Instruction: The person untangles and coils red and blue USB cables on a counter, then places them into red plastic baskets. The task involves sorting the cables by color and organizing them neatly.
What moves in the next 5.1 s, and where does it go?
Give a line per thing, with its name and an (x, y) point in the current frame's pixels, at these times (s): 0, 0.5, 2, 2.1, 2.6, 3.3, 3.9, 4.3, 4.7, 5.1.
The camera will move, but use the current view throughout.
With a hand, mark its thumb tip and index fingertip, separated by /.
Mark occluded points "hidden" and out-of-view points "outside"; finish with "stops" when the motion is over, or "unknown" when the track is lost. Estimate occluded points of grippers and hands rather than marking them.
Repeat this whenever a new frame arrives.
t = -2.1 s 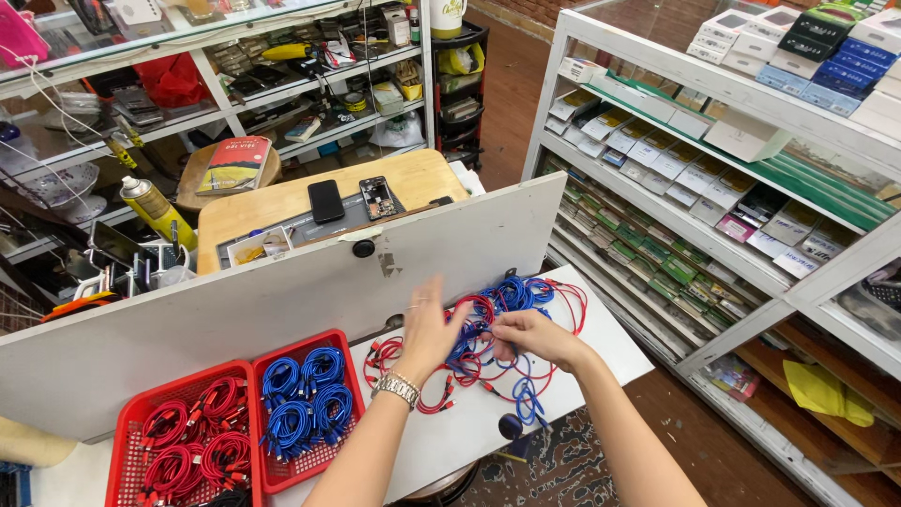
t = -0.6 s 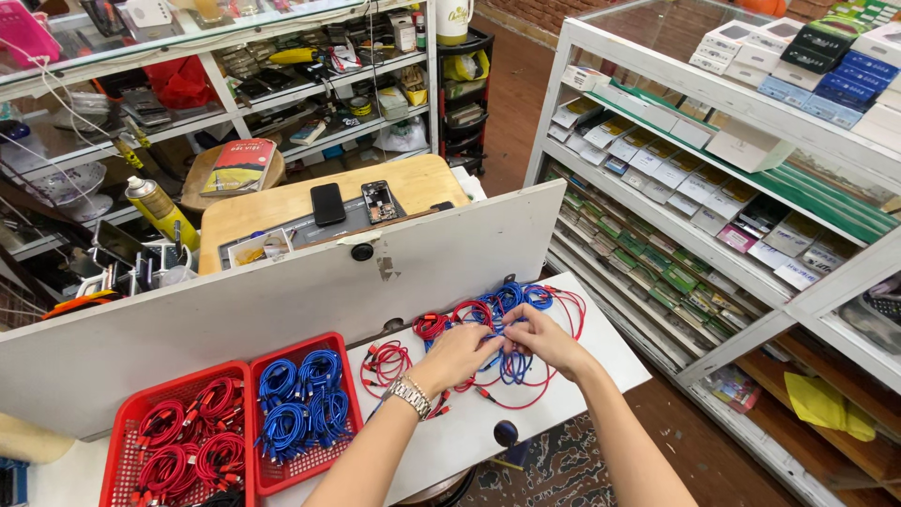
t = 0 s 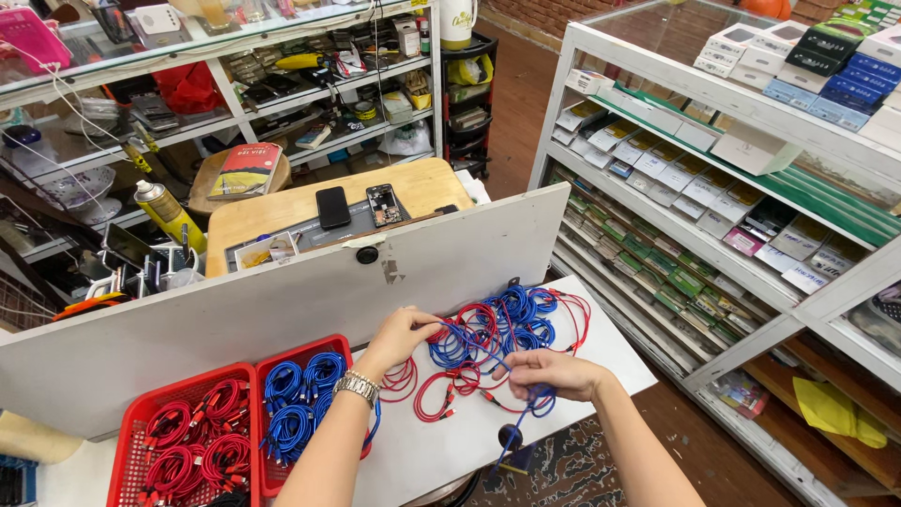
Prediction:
blue USB cable: (504, 370) (500, 350) (452, 324) (468, 309) (474, 336) (484, 333) (486, 302) (498, 312) (486, 292) (464, 327)
left hand: (438, 328)/(439, 323) (469, 340)/(476, 339) (453, 298)/(443, 308) (464, 308)/(458, 322) (476, 318)/(482, 320) (477, 326)/(481, 332) (426, 276)/(434, 282) (456, 314)/(457, 327) (443, 321)/(446, 341) (453, 317)/(458, 336)
right hand: (509, 369)/(501, 377) (517, 327)/(501, 334) (463, 382)/(469, 389) (483, 311)/(479, 322) (515, 331)/(474, 345) (521, 340)/(509, 339) (560, 374)/(560, 387) (545, 324)/(537, 323) (512, 293)/(511, 282) (467, 325)/(467, 314)

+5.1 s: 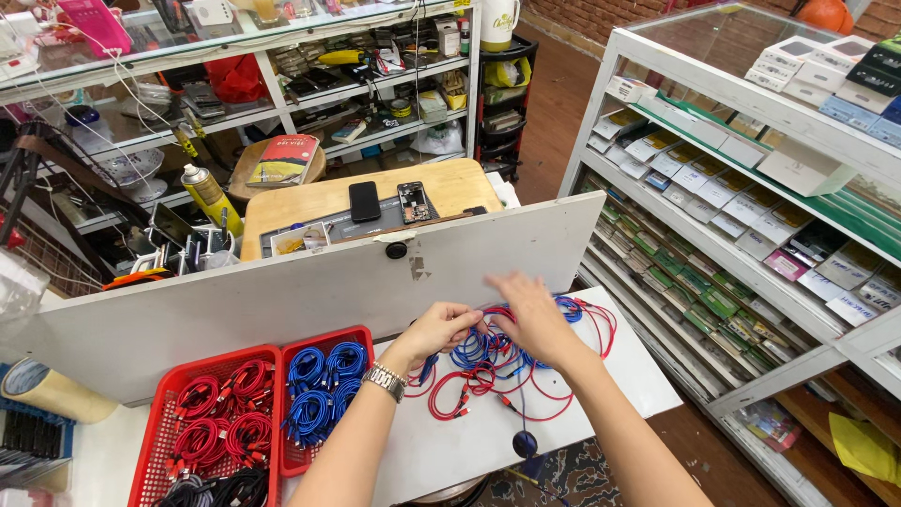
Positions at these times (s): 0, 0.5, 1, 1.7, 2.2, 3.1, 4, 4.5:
blue USB cable: (487, 324) (496, 304) (470, 290) (506, 329) (500, 325) (506, 282) (476, 277) (484, 330)
left hand: (477, 313)/(480, 333) (482, 301)/(499, 314) (463, 274)/(477, 277) (508, 303)/(519, 327) (502, 310)/(507, 339) (503, 260)/(518, 270) (501, 272)/(506, 284) (499, 302)/(501, 321)
right hand: (490, 323)/(491, 312) (513, 304)/(508, 311) (510, 325)/(501, 344) (540, 293)/(532, 297) (538, 301)/(532, 312) (497, 335)/(481, 341) (478, 345)/(472, 359) (510, 308)/(508, 321)

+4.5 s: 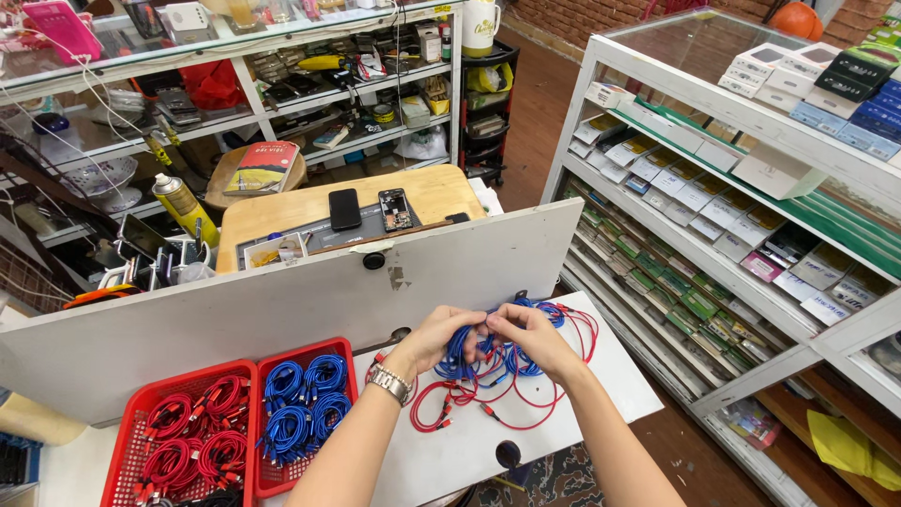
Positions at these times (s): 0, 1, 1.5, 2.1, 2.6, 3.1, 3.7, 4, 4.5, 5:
blue USB cable: (463, 342) (472, 325) (439, 351) (338, 412) (328, 409) (320, 416) stops
red USB cable: (431, 406) (431, 406) (431, 406) (431, 406) (431, 406) (431, 406) (497, 349) (505, 355) (465, 333) (489, 348)
left hand: (478, 314)/(481, 333) (464, 320)/(466, 323) (428, 336)/(428, 343) (322, 413)/(312, 407) (326, 387)/(315, 379) (406, 344)/(402, 344) (498, 348)/(494, 351) (501, 302)/(505, 314) (464, 325)/(471, 336) (487, 330)/(489, 330)
right hand: (489, 320)/(488, 333) (470, 329)/(476, 320) (470, 345)/(448, 349) (344, 402)/(348, 384) (356, 370)/(361, 363) (498, 327)/(512, 313) (636, 244)/(624, 244) (550, 332)/(553, 324) (575, 300)/(578, 309) (520, 356)/(519, 327)

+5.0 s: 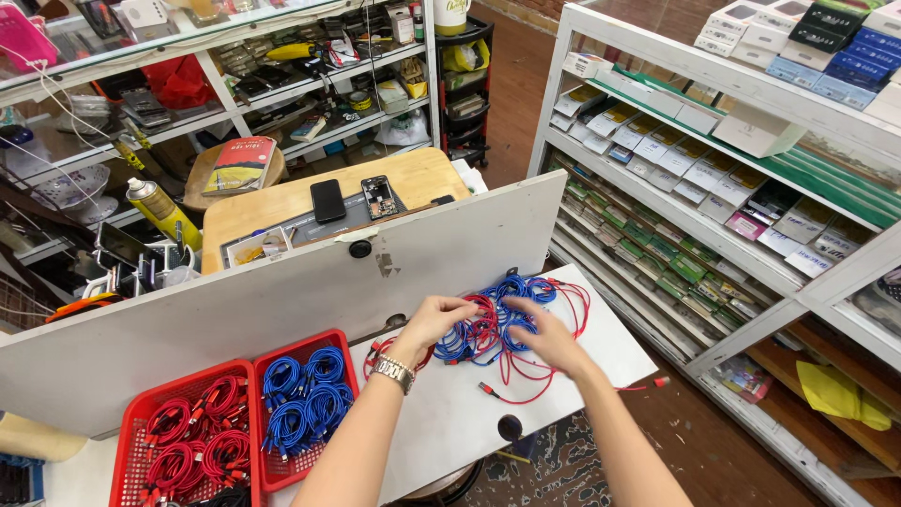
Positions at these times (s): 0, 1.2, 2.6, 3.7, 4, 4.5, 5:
red USB cable: (479, 327) (480, 311) (458, 324) (488, 314) (490, 287) (496, 283) (486, 314)
left hand: (475, 308)/(478, 309) (485, 300)/(491, 328) (470, 302)/(474, 322) (482, 302)/(486, 329) (493, 269)/(504, 279) (483, 268)/(497, 281) (471, 289)/(482, 311)
right hand: (510, 332)/(507, 303) (496, 294)/(490, 302) (488, 318)/(486, 320) (529, 274)/(522, 287) (478, 334)/(471, 348) (512, 304)/(504, 307) (534, 283)/(525, 290)

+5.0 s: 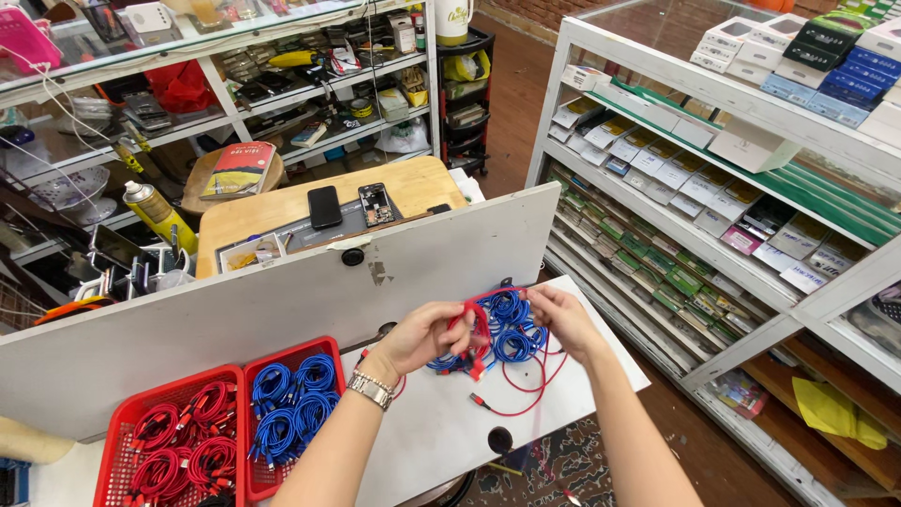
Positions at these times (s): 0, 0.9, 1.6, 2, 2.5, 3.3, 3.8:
red USB cable: (476, 324) (435, 293) (440, 293) (457, 340) (466, 323) (436, 332) (288, 360)
left hand: (460, 299)/(471, 322) (452, 287)/(451, 295) (455, 286)/(457, 291) (462, 314)/(467, 331) (460, 321)/(462, 315) (435, 316)/(433, 315) (265, 359)/(267, 353)
right hand: (526, 294)/(517, 301) (447, 385)/(435, 396) (447, 364)/(440, 354) (480, 324)/(479, 328) (483, 332)/(488, 321) (453, 319)/(440, 315) (309, 351)/(308, 347)

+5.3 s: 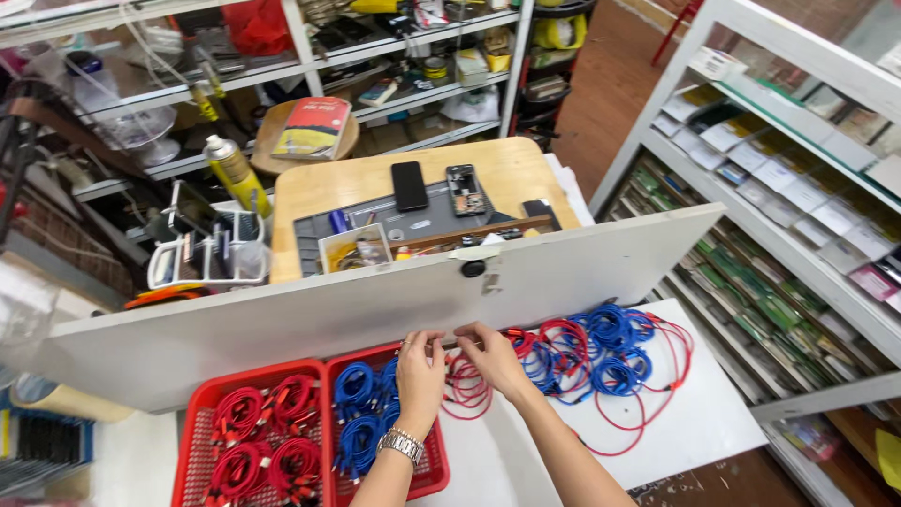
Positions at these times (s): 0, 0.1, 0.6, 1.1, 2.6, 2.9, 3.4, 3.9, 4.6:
blue USB cable: hidden (632, 329) (632, 329) (644, 329) (642, 400) (636, 397) (585, 319) (593, 384) (585, 355)
tangled bunch of red and blue cables: (555, 356) (555, 356) (562, 349) (587, 349) (703, 485) stops
left hand: (439, 339)/(439, 335) (479, 338)/(480, 336) (579, 358)/(578, 354) (558, 332)/(562, 336) (592, 344)/(554, 307) (647, 365)/(640, 370) (491, 304)/(503, 307) (618, 374)/(630, 382) (578, 367)/(579, 367)
right hand: (463, 341)/(460, 335) (516, 340)/(513, 333) (625, 366)/(623, 355) (697, 328)/(691, 325) (661, 373)/(649, 370) (755, 364)/(728, 336) (738, 414)/(709, 401) (614, 389)/(610, 363) (665, 401)/(658, 419)

